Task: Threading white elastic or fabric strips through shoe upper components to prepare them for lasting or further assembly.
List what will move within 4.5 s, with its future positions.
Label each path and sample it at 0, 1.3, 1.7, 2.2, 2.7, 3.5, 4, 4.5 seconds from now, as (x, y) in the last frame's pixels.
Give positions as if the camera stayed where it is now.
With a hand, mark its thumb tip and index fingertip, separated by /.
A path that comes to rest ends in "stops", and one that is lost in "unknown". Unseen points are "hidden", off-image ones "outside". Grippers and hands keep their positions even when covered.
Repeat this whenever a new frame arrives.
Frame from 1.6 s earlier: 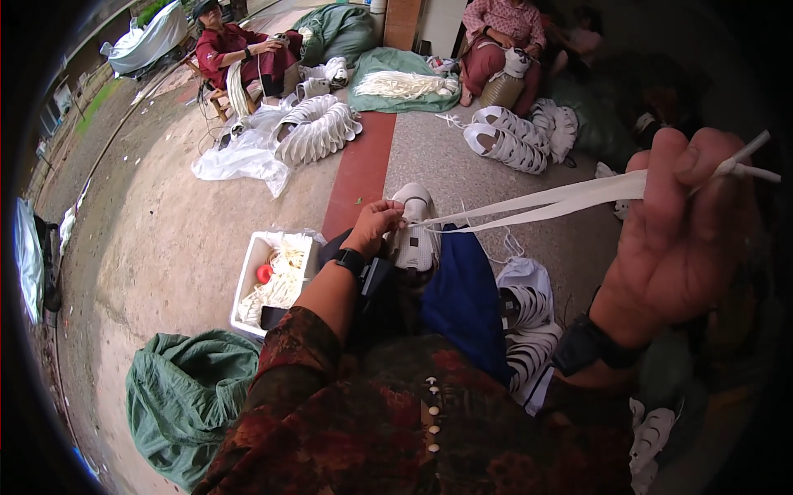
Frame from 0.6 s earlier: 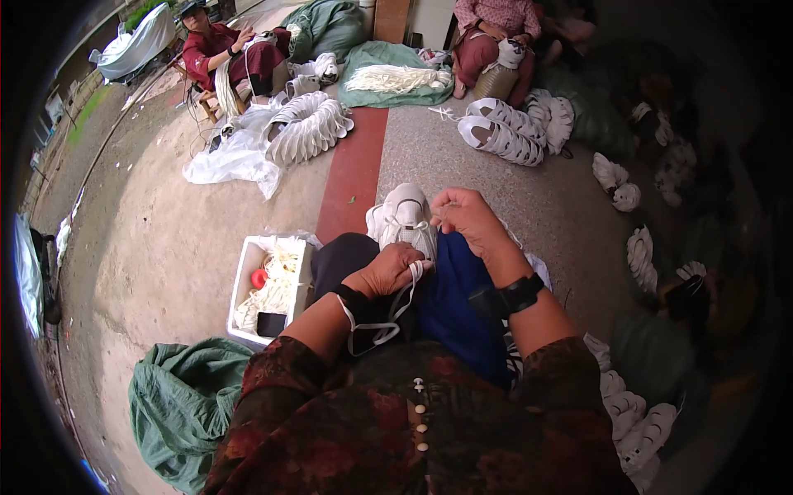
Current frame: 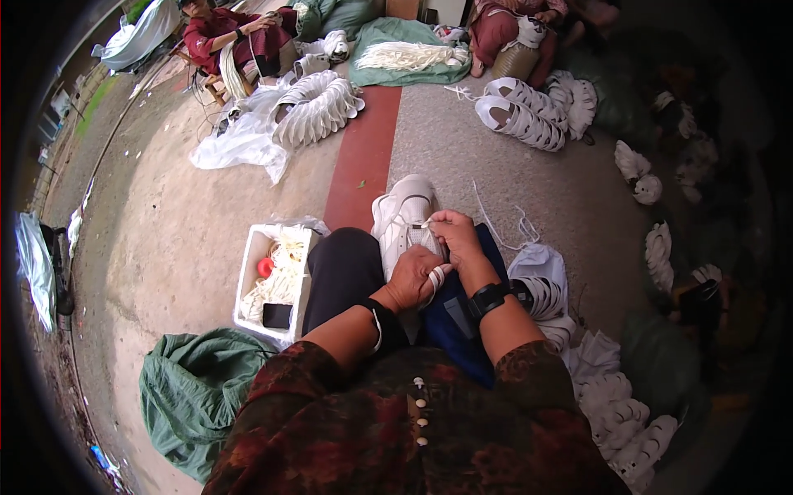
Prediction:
flat white shoelace: (434, 272) (426, 273) (428, 273) (445, 308) (450, 307) (411, 235) (413, 233) (422, 225)
left hand: (448, 268)/(435, 274) (440, 269)/(425, 276) (443, 266)/(427, 272) (461, 300)/(450, 307) (466, 308)/(453, 307) (233, 263)/(247, 288) (371, 250)/(365, 230) (411, 232)/(410, 217)
right hand: (429, 225)/(429, 221) (426, 209)/(428, 220) (407, 218)/(425, 227) (413, 210)/(430, 219) (429, 226)/(438, 230) (556, 232)/(544, 245) (470, 246)/(473, 229) (443, 221)/(437, 218)

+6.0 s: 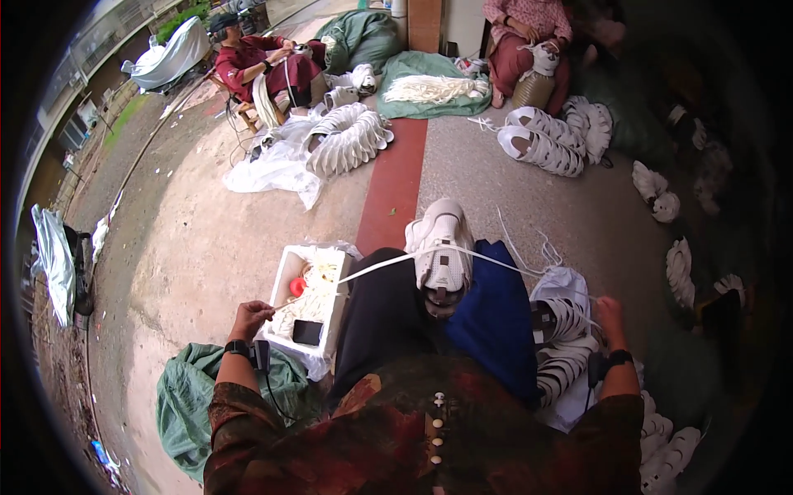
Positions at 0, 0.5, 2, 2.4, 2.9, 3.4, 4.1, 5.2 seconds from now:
flat white shoelace: (439, 247) (441, 244) (441, 245) (463, 239) (464, 238) (439, 245) stops
left hand: (272, 313)/(272, 312) (249, 360)/(247, 362) (420, 257)/(419, 257) (450, 253)/(449, 255) (451, 256)/(445, 256) (416, 270)/(411, 273) (425, 246)/(424, 241) (422, 252)/(419, 251)
right hand: (597, 301)/(596, 306) (619, 361)/(618, 363) (457, 247)/(465, 249) (457, 261)/(459, 256) (460, 256)/(458, 253) (444, 253)/(448, 252) (440, 259)/(438, 248) (433, 255)/(436, 251)

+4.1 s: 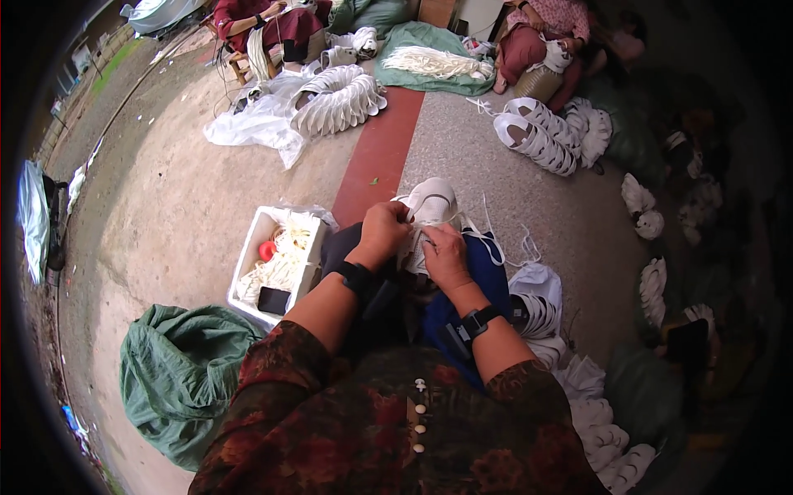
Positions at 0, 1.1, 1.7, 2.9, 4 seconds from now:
flat white shoelace: (424, 224) (424, 222) (455, 229) (425, 240) (432, 241)
left hand: (410, 226)/(409, 221) (406, 232)/(403, 230) (410, 240)/(404, 238) (364, 230)/(368, 219) (417, 231)/(409, 233)
right hand: (425, 243)/(423, 230) (417, 237)/(421, 233) (495, 229)/(494, 231) (472, 241)/(473, 243) (451, 231)/(450, 241)

